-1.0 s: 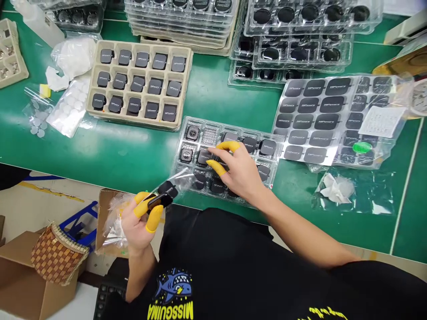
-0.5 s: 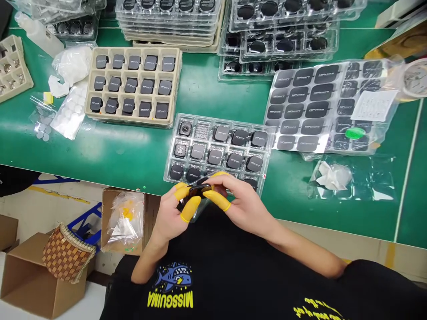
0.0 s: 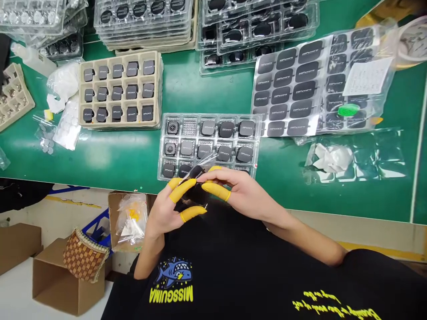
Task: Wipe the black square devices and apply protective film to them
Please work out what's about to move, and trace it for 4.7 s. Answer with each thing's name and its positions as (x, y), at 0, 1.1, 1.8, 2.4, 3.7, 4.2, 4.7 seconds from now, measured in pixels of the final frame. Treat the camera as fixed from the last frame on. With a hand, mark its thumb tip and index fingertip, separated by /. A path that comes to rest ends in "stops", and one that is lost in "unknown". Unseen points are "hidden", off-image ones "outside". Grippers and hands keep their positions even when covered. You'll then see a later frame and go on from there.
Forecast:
black square device: (195, 192) (199, 190) (190, 187) (193, 185) (200, 196) (203, 185) (202, 183)
clear backing strip with black films: (197, 172) (197, 169) (193, 167) (198, 166) hidden (214, 174) (216, 177)
white wiping cloth: (330, 158) (330, 158) (330, 158) (342, 147) (200, 189) (236, 156) (207, 165)
left hand: (204, 211)/(196, 179) (203, 199)/(197, 179) (194, 192)/(186, 176) (192, 192)/(185, 173) (216, 205)/(213, 178) (209, 198)/(200, 172) (210, 198)/(201, 171)
right hand: (202, 186)/(197, 186) (200, 188)/(198, 183) (290, 166)/(291, 168) (358, 144)/(367, 138) (215, 193)/(204, 190) (245, 163)/(237, 162) (224, 163)/(212, 167)

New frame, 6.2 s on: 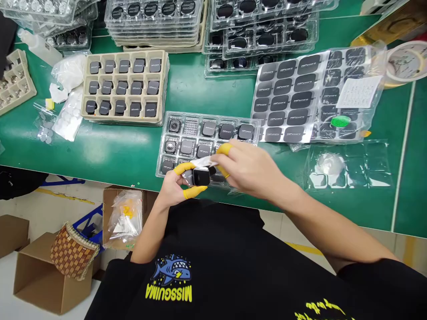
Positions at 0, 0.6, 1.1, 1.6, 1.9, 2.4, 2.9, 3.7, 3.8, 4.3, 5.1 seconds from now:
black square device: (201, 177) (195, 184) (194, 179) (199, 177) (196, 184) (200, 178) (197, 180) (199, 178) (201, 182) (199, 184) (200, 195)
clear backing strip with black films: (213, 172) (210, 169) (207, 166) (210, 163) (209, 164) (211, 167) (211, 174) (211, 169) (212, 168) (207, 166) (218, 179)
white wiping cloth: (204, 162) (191, 172) (241, 156) (201, 188) (195, 178) (204, 193) (209, 161) (207, 191) (200, 198) (221, 172) (378, 157)
left hand: (208, 190)/(201, 168) (207, 195)/(199, 169) (202, 194)/(191, 168) (204, 194)/(199, 168) (206, 198)/(202, 170) (205, 197)/(199, 169) (203, 193)/(194, 169) (206, 200)/(198, 169) (207, 202)/(200, 171) (206, 202)/(200, 172) (205, 213)/(202, 182)
right hand: (221, 160)/(213, 163) (205, 173)/(197, 176) (260, 162)/(254, 162) (219, 186)/(211, 190) (211, 176)/(203, 176) (222, 185)/(214, 189) (224, 156)/(219, 159) (223, 186)/(215, 189) (214, 190)/(206, 192) (233, 167)/(229, 171) (375, 161)/(399, 163)

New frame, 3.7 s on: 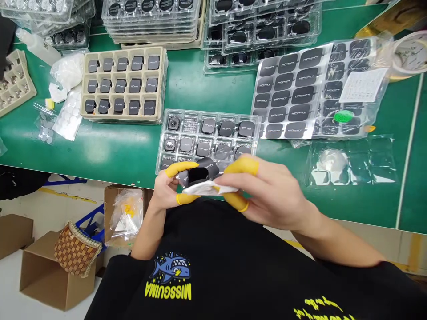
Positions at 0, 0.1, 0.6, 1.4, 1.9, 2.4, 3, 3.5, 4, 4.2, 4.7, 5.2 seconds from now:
black square device: (198, 176) (199, 179) (198, 182) (199, 192) (221, 211) (217, 210) (216, 208) (214, 207) (198, 201) (198, 200) (199, 194) (198, 196)
clear backing strip with black films: (210, 166) (210, 165) (206, 163) (216, 176) (234, 188) (226, 189) (222, 189) (222, 189) (211, 180) stops
white wiping cloth: (206, 188) (199, 196) (220, 169) (382, 153) (365, 160) stops
left hand: (205, 197)/(197, 166) (206, 199)/(199, 168) (205, 199)/(198, 169) (204, 211)/(200, 179) (224, 230)/(232, 199) (219, 233)/(226, 199) (220, 229)/(225, 195) (217, 226)/(223, 194) (198, 211)/(201, 186) (200, 215)/(202, 187) (200, 209)/(202, 184) (201, 210)/(201, 183)
right hand: (221, 183)/(213, 186) (212, 188)/(205, 189) (231, 164)/(227, 168) (379, 156)/(404, 158) (236, 200)/(227, 182) (233, 191)/(222, 186) (233, 188)/(219, 184) (227, 193)/(218, 185) (223, 181)/(224, 175) (228, 176)/(228, 174) (227, 173)/(223, 176) (221, 179)/(215, 172)

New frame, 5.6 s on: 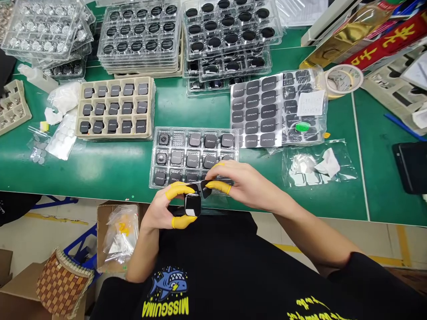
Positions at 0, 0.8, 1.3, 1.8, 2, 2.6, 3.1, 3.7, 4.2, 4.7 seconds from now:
black square device: (192, 205) (191, 206) (193, 209) (194, 208) (194, 205) (190, 191) stops
clear backing strip with black films: (202, 188) (200, 189) (202, 191) (203, 193) (203, 192) (199, 180) (191, 181) (206, 184) stops
black protective film piece: (206, 188) (206, 188) (208, 191) (210, 194) (209, 194) (222, 192) (188, 194) stops
left hand: (196, 217)/(194, 193) (195, 218)/(193, 194) (197, 220)/(197, 196) (198, 220)/(200, 198) (197, 217)/(198, 195) (194, 205)/(188, 181) (194, 207)/(189, 181) stops
right hand: (210, 182)/(206, 184) (210, 188)/(201, 182) (207, 188)/(204, 186) (209, 187)/(210, 189) (211, 184)/(211, 188) (232, 191)/(237, 192) (189, 190)/(197, 192) (188, 191)/(197, 192) (189, 191)/(198, 191) (186, 192)/(197, 191)

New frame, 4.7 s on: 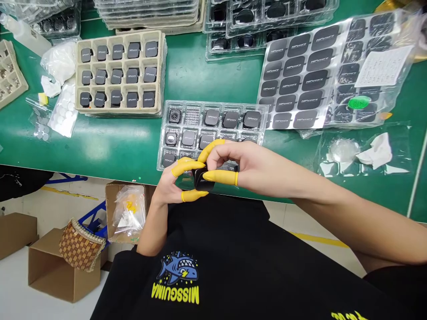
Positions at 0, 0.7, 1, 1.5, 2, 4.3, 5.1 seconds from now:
black square device: (204, 180) (203, 179) (200, 175) (203, 176) (205, 176) (200, 166) (189, 116)
clear backing strip with black films: (223, 167) (224, 167) (215, 165) (216, 195) (214, 197) hidden (113, 180)
black protective film piece: (205, 180) (204, 180) (200, 175) (204, 174) (205, 173) hidden (189, 116)
left hand: (207, 196)/(203, 165) (208, 199)/(203, 165) (205, 191)/(198, 160) (210, 200)/(204, 166) (208, 196)/(204, 165) (199, 175)/(199, 172) (117, 192)/(117, 187)
right hand: (202, 177)/(214, 176) (201, 175)/(209, 175) (216, 174)/(211, 159) (200, 180)/(205, 174) (194, 181)/(205, 174) unknown

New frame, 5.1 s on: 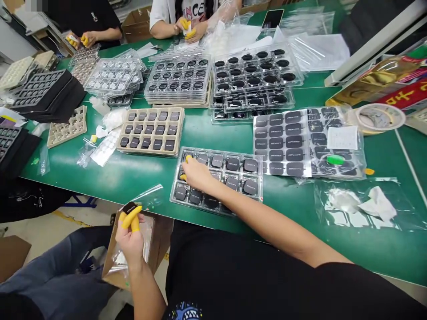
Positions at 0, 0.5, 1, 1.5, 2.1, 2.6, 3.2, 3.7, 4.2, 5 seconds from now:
black square device: (185, 172) (190, 207) (205, 203) (214, 209) (218, 202) (201, 199) (209, 196) (219, 190) (214, 202) (212, 198)
clear backing strip with black films: (135, 203) (176, 196) (190, 191) (202, 187) (208, 185) (198, 178) (210, 176) (210, 173) (211, 184) (208, 181)
white wiping cloth: (378, 204) (378, 204) (378, 204) (378, 204) (378, 204) (378, 204) (389, 190) (368, 173) (207, 195) (204, 187)
left hand: (137, 214)/(137, 210) (171, 215)/(176, 198) (195, 209)/(198, 196) (219, 228)/(210, 191) (223, 215)/(215, 190) (210, 209)/(198, 186) (214, 203)/(207, 181) (223, 202)/(213, 181) (222, 219)/(215, 190) (220, 215)/(212, 189)
right hand: (179, 177)/(181, 168) (183, 200)/(184, 191) (199, 206)/(198, 199) (210, 208)/(212, 205) (219, 197)/(218, 198) (282, 194)/(284, 199) (365, 194)/(373, 190) (352, 183)/(356, 182) (222, 191)/(212, 196) (216, 186)/(209, 192)

